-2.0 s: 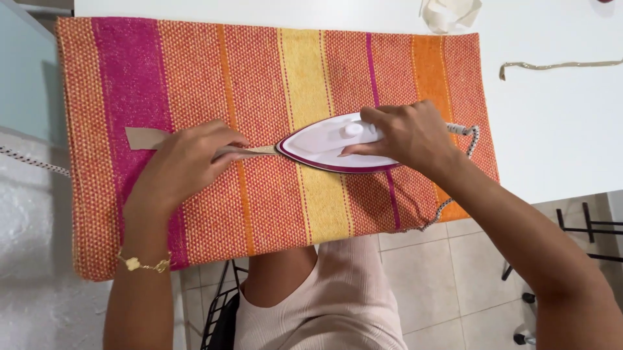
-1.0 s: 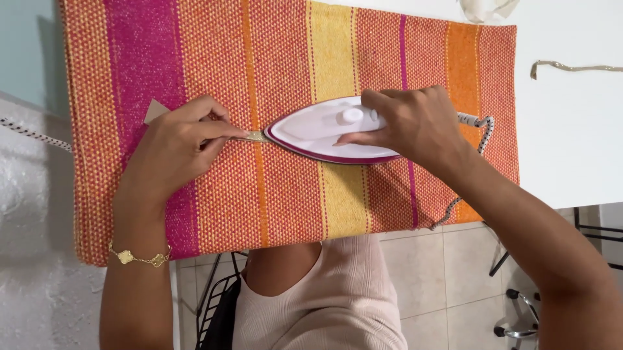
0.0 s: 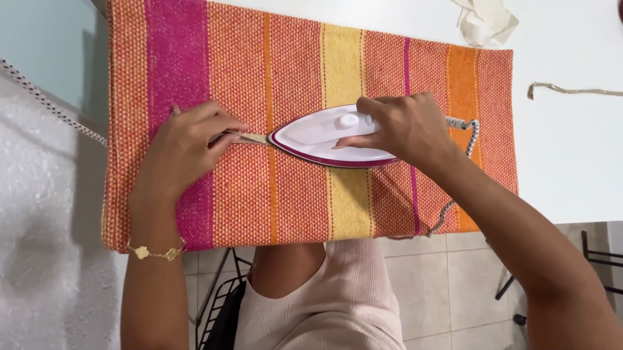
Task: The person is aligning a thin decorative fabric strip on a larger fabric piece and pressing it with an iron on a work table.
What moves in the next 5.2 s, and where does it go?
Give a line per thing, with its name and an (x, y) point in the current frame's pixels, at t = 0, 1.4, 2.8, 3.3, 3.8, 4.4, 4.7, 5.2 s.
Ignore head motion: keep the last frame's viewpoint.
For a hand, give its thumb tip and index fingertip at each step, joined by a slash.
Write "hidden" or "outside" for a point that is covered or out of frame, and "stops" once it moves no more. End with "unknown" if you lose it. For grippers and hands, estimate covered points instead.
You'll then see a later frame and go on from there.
white and magenta iron: (341, 135) (319, 134) (312, 133) (301, 132) (293, 132) (294, 136) stops
flat glittery gold fabric strip: (256, 138) (237, 138) (223, 140) (216, 140) (211, 140) (211, 141) (207, 143) (198, 143)
left hand: (238, 139)/(245, 125) (221, 140)/(235, 131) (192, 139)/(204, 142) (190, 142)/(202, 144) (190, 142)/(204, 144) (190, 142)/(204, 143) (190, 146)/(201, 140) (159, 149)/(171, 145)
right hand: (337, 149)/(363, 120) (314, 149)/(341, 116) (305, 143)/(334, 114) (295, 141)/(323, 111) (284, 144)/(313, 111) (287, 147)/(314, 113) (284, 146)/(308, 110) (282, 146)/(309, 112)

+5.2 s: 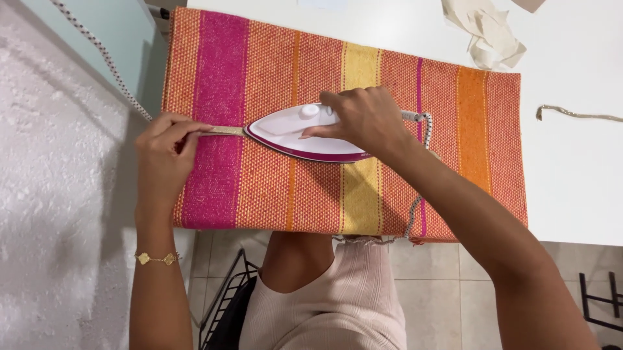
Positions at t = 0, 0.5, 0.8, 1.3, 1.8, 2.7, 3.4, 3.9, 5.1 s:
white and magenta iron: (311, 130) (297, 128) (286, 126) (293, 124) (344, 131) (288, 125) (268, 123) (251, 123) (232, 126)
flat glittery gold fabric strip: (232, 130) (216, 131) (207, 130) (220, 129) (260, 132) (206, 130) (188, 130) hidden (417, 159)
left hand: (199, 132)/(210, 129) (196, 131)/(208, 131) (195, 131)/(207, 131) (195, 130)/(205, 130) (196, 130)/(208, 130) (195, 130)/(206, 131) (179, 133)/(191, 137) (143, 134)/(160, 134) (120, 119)/(120, 132)
right hand: (302, 138)/(329, 111) (290, 132)/(315, 105) (278, 134)/(303, 103) (286, 126)/(311, 99) (333, 135)/(360, 109) (282, 131)/(305, 102) (262, 131)/(286, 99) (239, 129)/(260, 89) (205, 125)/(218, 88)

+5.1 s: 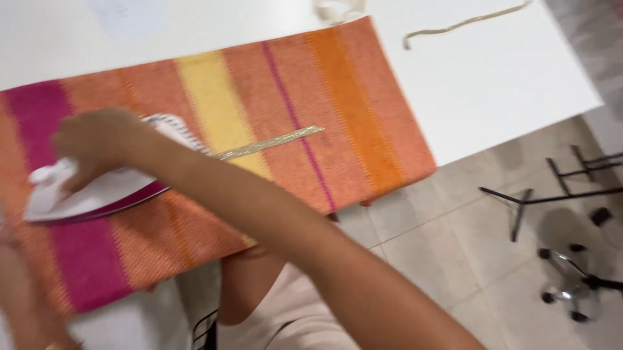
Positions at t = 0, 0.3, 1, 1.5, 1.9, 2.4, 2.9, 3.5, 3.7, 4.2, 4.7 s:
white and magenta iron: (102, 187) (118, 175) (117, 174) (116, 173) (122, 172) (132, 173) (205, 151) (329, 124) (347, 123) (366, 110) (323, 126)
left hand: (7, 224)/(12, 238) (12, 232)/(26, 232) (9, 238)/(27, 233) (10, 238)/(31, 230) (11, 238)/(32, 231) (70, 225)/(40, 203) (83, 226)/(72, 202) (81, 231)/(75, 201) (79, 230)/(73, 202) (77, 231)/(68, 201) (81, 231)/(69, 205)
right hand: (63, 200)/(68, 156) (74, 189)/(109, 151) (75, 186)/(113, 151) (73, 185)/(105, 147) (73, 182)/(107, 145) (81, 174)/(129, 146) (166, 144)/(191, 119) (308, 104)/(340, 111) (328, 102)/(351, 107) (361, 93)/(370, 82) (311, 120)/(327, 107)

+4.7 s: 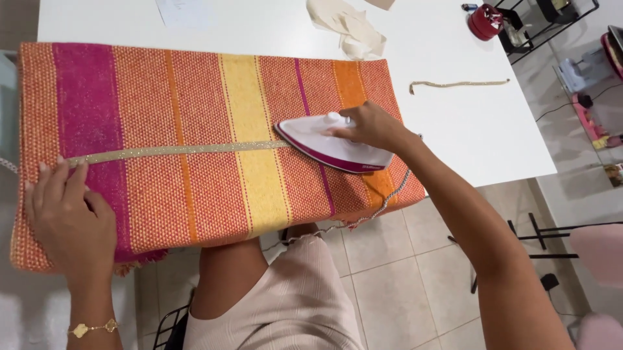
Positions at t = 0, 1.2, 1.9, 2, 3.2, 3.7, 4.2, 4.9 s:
white and magenta iron: (336, 143) (143, 153) (158, 141) (158, 145) (165, 146) (144, 154) (130, 157) (126, 155)
flat glittery gold fabric strip: (195, 149) (195, 149) (195, 149) (195, 149) (220, 167) (186, 178) (256, 192) (256, 192)
left hand: (83, 193)/(80, 164) (60, 207)/outside (66, 203)/(17, 162) (63, 195)/(20, 161) (64, 177)/(67, 169) (50, 193)/(65, 177) (31, 203)/(46, 218) (24, 203)/(46, 221)
right hand: (327, 135)/(341, 128) (113, 152)/(144, 125) (126, 142)/(159, 118) (130, 148)/(161, 123) (136, 147)/(168, 124) (113, 155)/(145, 131) (90, 156)/(124, 127) (82, 153)/(119, 127)

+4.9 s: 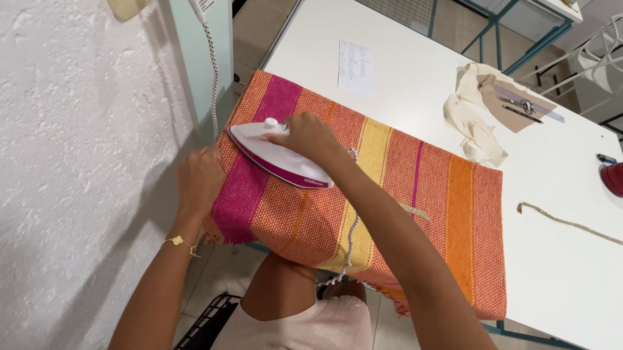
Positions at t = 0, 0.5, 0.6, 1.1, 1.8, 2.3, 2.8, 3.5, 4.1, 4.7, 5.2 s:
white and magenta iron: (282, 155) (281, 156) (284, 156) (283, 156) (281, 155) (294, 165) (479, 232) (491, 244) stops
flat glittery gold fabric strip: (413, 210) (413, 210) (413, 210) (413, 210) (413, 210) (413, 210) (360, 180) (339, 183) (329, 142) stops
thin crumpled gold fabric strip: (570, 224) (570, 224) (570, 224) (570, 224) (570, 224) (570, 224) (570, 224) (570, 224) (570, 224) (606, 228) outside
left hand: (211, 157)/(214, 174) (215, 156)/(216, 167) (218, 156)/(219, 165) (217, 155)/(219, 171) (213, 157)/(217, 172) (215, 158)/(215, 171) (251, 147)/(252, 135) (259, 157)/(254, 155) (270, 112)/(265, 113) unknown
right hand: (263, 141)/(286, 135) (262, 143)/(285, 134) (264, 140)/(288, 134) (264, 136)/(287, 132) (262, 135)/(286, 132) (276, 151)/(297, 147) (474, 206)/(491, 228) (404, 219)/(415, 211) (401, 165)/(414, 171) (529, 219)/(535, 210) outside

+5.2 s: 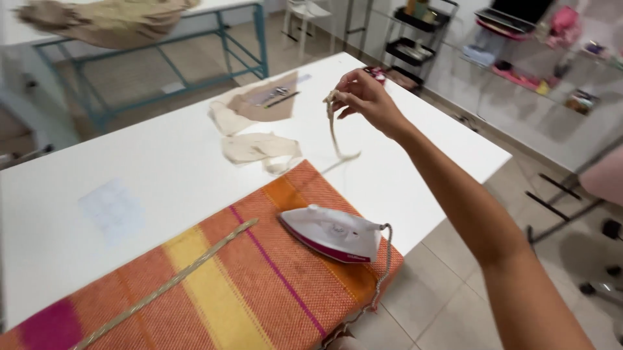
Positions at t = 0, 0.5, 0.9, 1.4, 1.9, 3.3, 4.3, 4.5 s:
thin crumpled gold fabric strip: (333, 131) (238, 298) outside outside outside outside outside outside
left hand: (157, 287)/(149, 265) (205, 335)/(236, 348) outside outside (263, 336)/(260, 322) (276, 336)/(276, 330) (243, 345)/(249, 333) (244, 345)/(253, 335)
right hand: (337, 97)/(336, 87) (242, 297)/(212, 286) (231, 343)/(206, 336) (264, 331)/(259, 320) (276, 321)/(272, 313) (284, 330)/(282, 321) (253, 275)/(249, 274) (253, 272)/(247, 266)

